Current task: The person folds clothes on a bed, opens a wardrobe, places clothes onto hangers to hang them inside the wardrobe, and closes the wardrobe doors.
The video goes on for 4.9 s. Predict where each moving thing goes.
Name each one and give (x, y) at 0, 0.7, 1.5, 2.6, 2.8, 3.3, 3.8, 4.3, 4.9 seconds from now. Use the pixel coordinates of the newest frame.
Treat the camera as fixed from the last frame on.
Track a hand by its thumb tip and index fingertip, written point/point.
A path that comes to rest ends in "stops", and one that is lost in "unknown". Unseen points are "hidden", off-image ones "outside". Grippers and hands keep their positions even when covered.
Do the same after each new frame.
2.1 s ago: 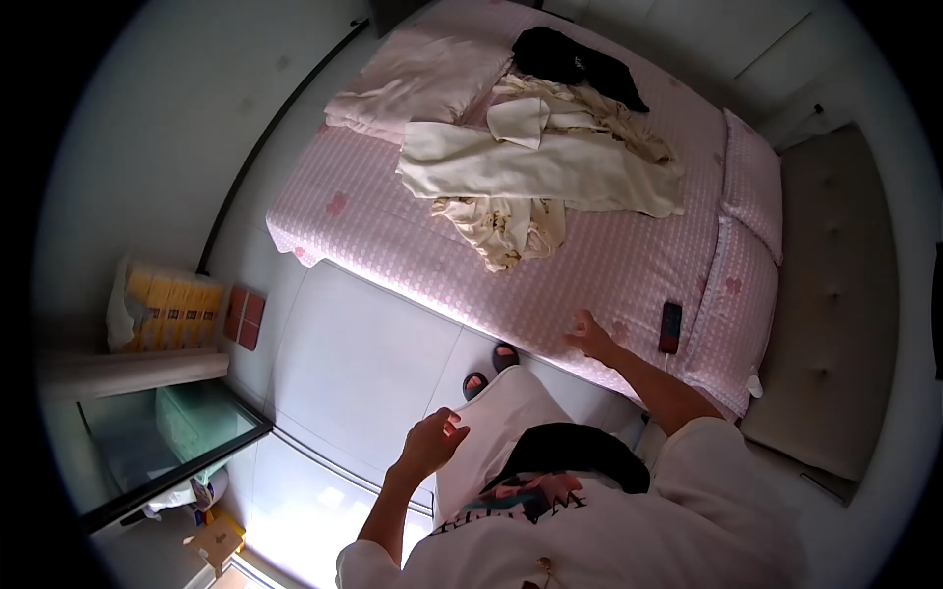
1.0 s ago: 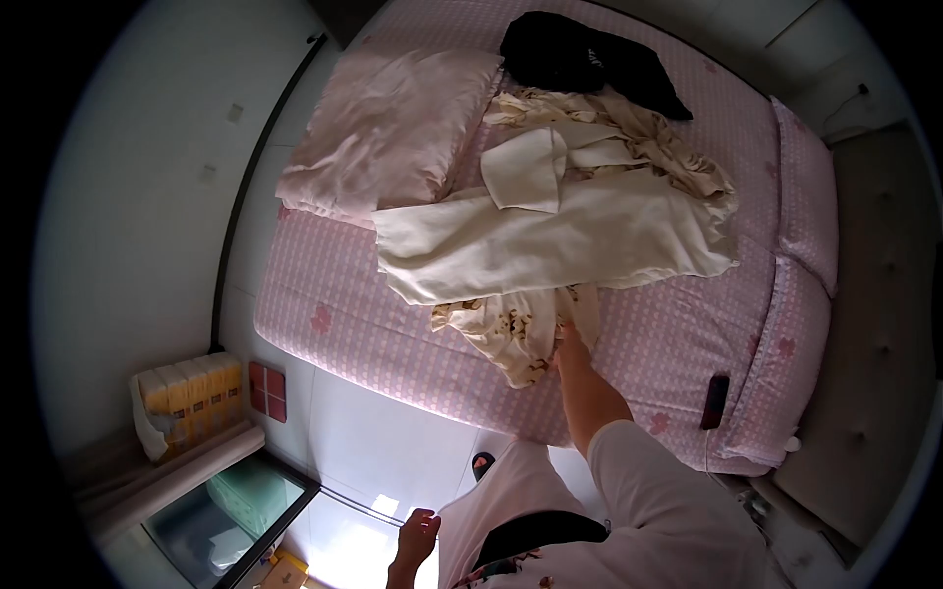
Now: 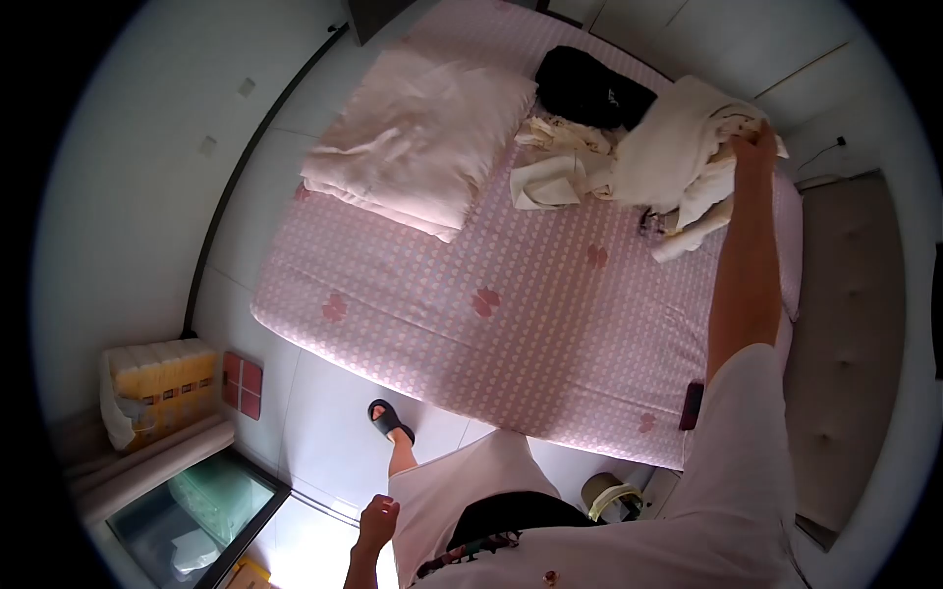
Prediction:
cream bear-print shorts: (487, 329) (424, 332) (113, 172) (182, 57) (223, 11) outside outside outside outside
cream trousers: (678, 144) (613, 194) stops
left hand: (395, 505)/(388, 501) (239, 481)/(240, 479) (131, 195)/(129, 181) (172, 79)/(176, 74) (203, 38)/(208, 29) outside outside outside outside
right hand: (717, 133)/(724, 127) (472, 237)/(476, 234) (107, 150)/(124, 124) (208, 22)/(213, 16) outside outside outside outside outside

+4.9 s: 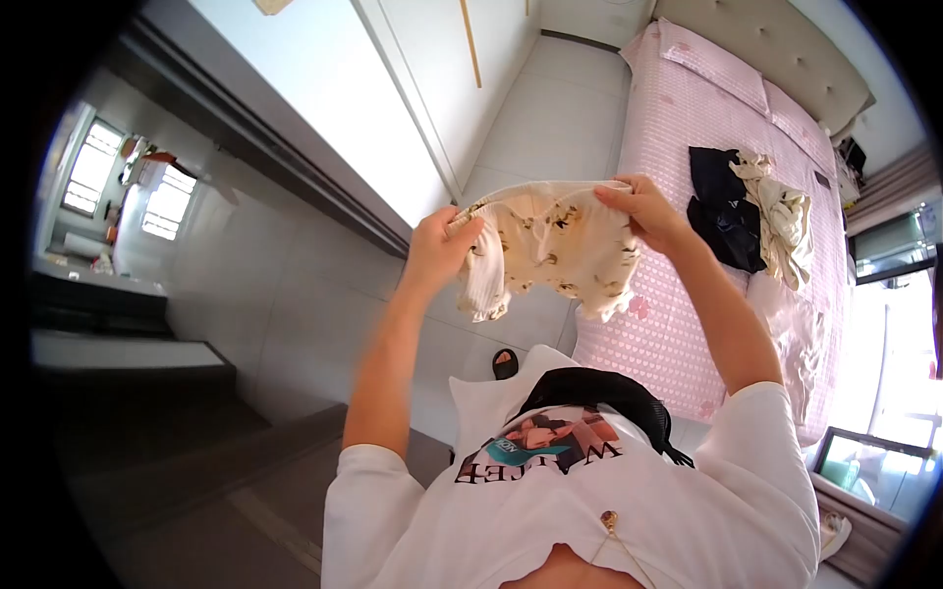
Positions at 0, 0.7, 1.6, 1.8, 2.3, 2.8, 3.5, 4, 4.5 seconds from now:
cream bear-print shorts: (548, 243) (582, 126) (665, 67) (670, 57) (713, 53) (723, 87) (726, 70) (688, 129) (684, 135)
left hand: (480, 226)/(472, 235) (615, 69)/(606, 68) (661, 45)/(661, 40) (667, 36)/(666, 33) (730, 35)/(728, 33) (726, 66)/(732, 64) (709, 58)/(717, 57) (667, 124)/(669, 121) (672, 116)/(668, 112)
right hand: (597, 187)/(594, 194) (612, 120)/(614, 106) (689, 37)/(688, 40) (696, 40)/(696, 47) (696, 83)/(709, 92) (734, 91)/(745, 88) (736, 81)/(738, 81) (679, 160)/(681, 164) (671, 152)/(673, 159)

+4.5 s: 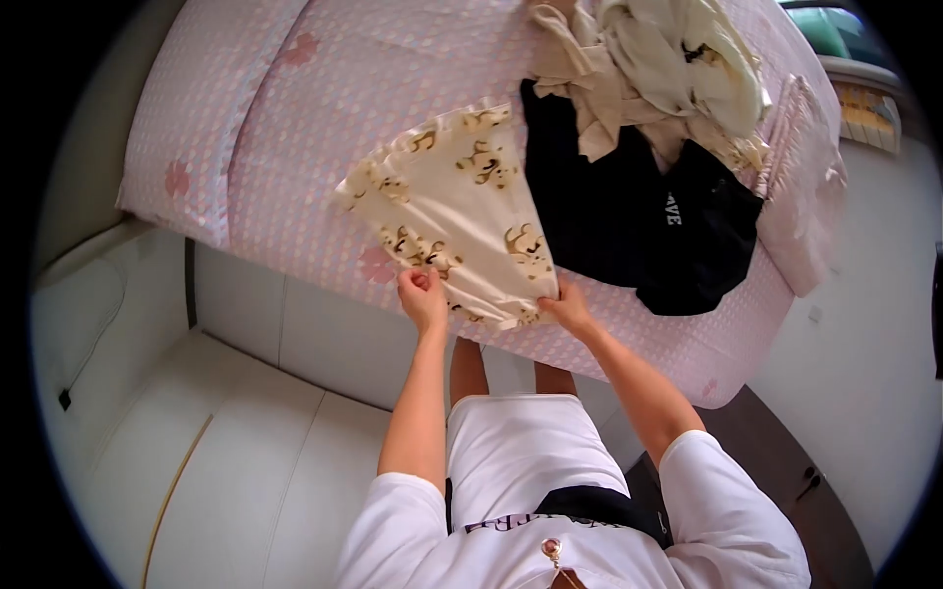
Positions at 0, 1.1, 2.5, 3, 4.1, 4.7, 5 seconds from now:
cream bear-print top: (741, 150) (743, 150) (668, 315) (764, 360) (861, 516) hidden (877, 526)
left hand: (431, 269)/(418, 272) (433, 294)/(409, 296) (648, 396)/(646, 376) (702, 385)/(706, 318) unknown
right hand: (535, 299)/(539, 285) (701, 126)/(709, 139) (757, 308)/(752, 290) (832, 464)/(854, 422) unknown

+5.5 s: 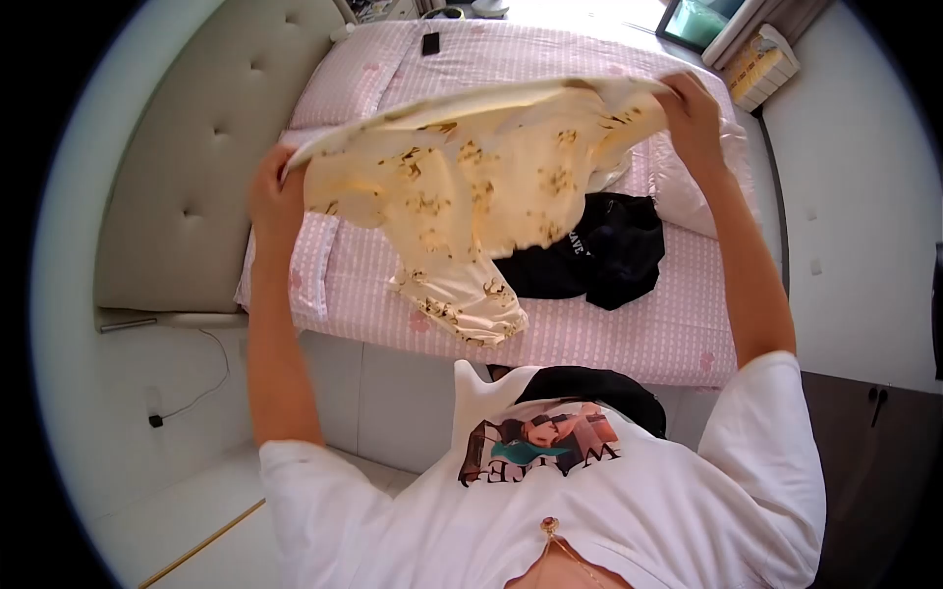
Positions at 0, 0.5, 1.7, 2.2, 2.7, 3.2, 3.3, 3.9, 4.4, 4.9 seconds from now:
cream bear-print top: (479, 169) (498, 285) (492, 274) (444, 280) (444, 285) (463, 296) stops
navy shirt with white lettering: (548, 265) (548, 265) (548, 265) (548, 265) (548, 265) (548, 265) (548, 265) (535, 252) (471, 279) (336, 249)
left hand: (302, 158)/(301, 156) (444, 383)/(447, 375) (438, 315)/(437, 324) (405, 325)/(423, 317) (420, 305)/(422, 308) (470, 348)/(469, 350) (465, 348)/(463, 350) (548, 287)/(523, 259) (414, 222)/(417, 223) (340, 190)/(343, 189)
right hand: (662, 91)/(656, 83) (617, 314)/(614, 310) (558, 244)/(563, 246) (433, 302)/(426, 285) (472, 295)/(477, 292) (540, 286)/(549, 279) (573, 281)/(595, 278) (555, 260)/(558, 247) (567, 210)/(573, 189) (593, 267)/(621, 254)

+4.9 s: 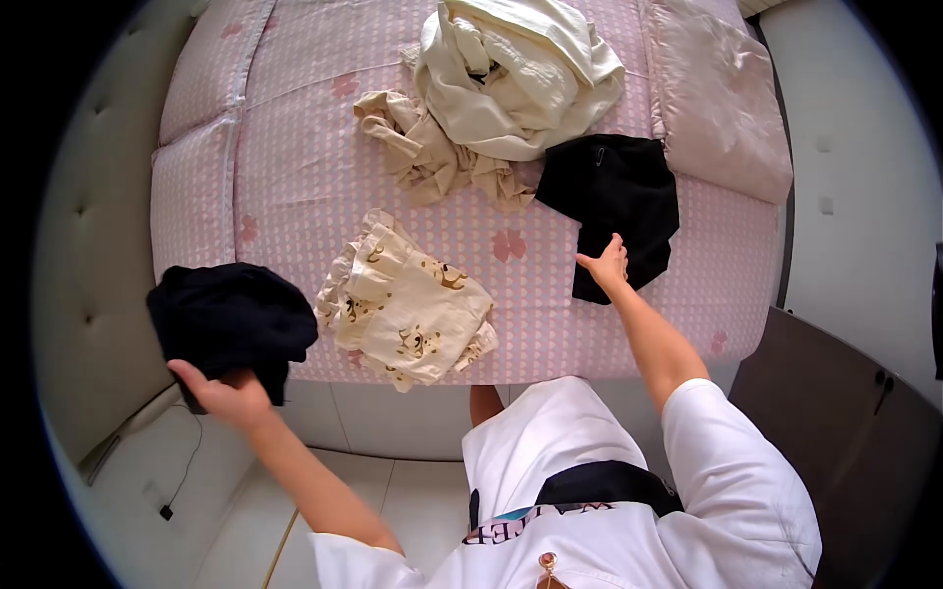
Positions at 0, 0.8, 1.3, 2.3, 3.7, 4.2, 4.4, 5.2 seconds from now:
navy shirt with white lettering: (233, 324) (301, 242) stops
black shorts: (616, 203) (608, 203) (649, 340) (470, 358) (407, 244) (417, 341) (432, 352) (460, 295)
left hand: (170, 364)/(179, 326) (521, 297)/(491, 228) (502, 314)/(522, 247) outside/(148, 561) outside (317, 484)/(304, 465) (320, 445)/(316, 435) (361, 367)/(361, 360)
right hand: (578, 258)/(616, 234) (647, 284)/(636, 258) (831, 366)/(833, 338) (861, 466)/(794, 428) (517, 397)/(547, 356) (531, 333)/(528, 325) (496, 312)/(490, 306) (414, 481)/(380, 436)

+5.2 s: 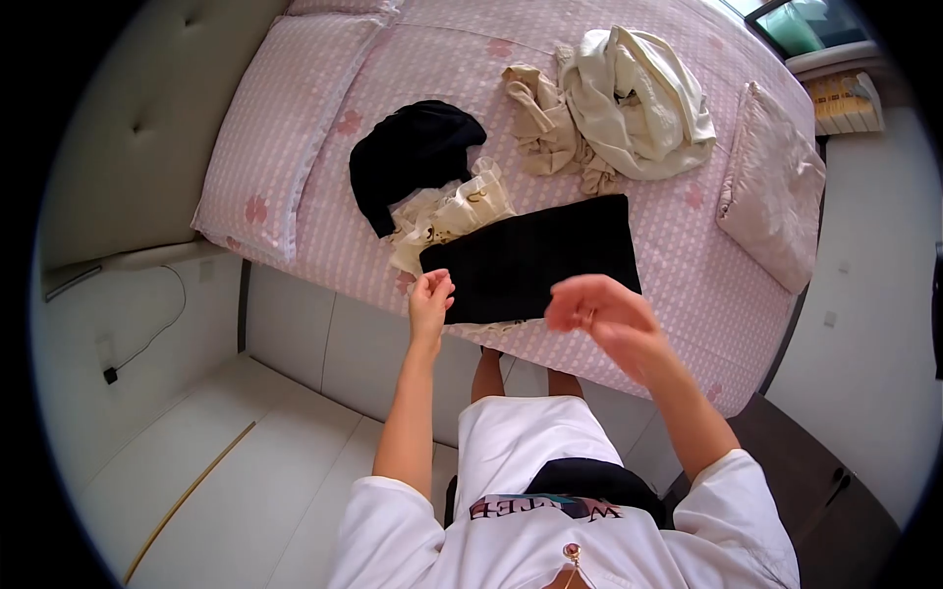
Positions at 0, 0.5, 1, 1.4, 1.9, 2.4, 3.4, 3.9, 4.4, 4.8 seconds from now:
navy shirt with white lettering: (410, 155) (410, 155) (410, 155) (418, 146) (419, 141) (412, 138) (418, 150) (303, 281) (215, 450) hidden
cream trousers: (638, 103) (638, 103) (638, 103) (638, 103) (608, 124) (722, 165) (690, 172) (559, 111) (224, 90) (229, 312)
beige garment: (545, 125) (545, 125) (545, 125) (545, 125) (545, 125) (509, 147) (402, 101) (292, 217) (198, 392) (282, 441)
left hand: (446, 278)/(445, 273) (444, 224)/(442, 222) (434, 167)/(414, 159) (435, 150)/(415, 150) (440, 138)/(415, 142) (471, 121)/(447, 127) (345, 108)/(346, 100) unknown
right hand: (598, 333)/(561, 293) (782, 411)/(745, 500) (724, 174)/(693, 173) (586, 158)/(616, 116) (571, 167)/(565, 163) (792, 167)/(801, 160) (787, 194)/(769, 193) unknown

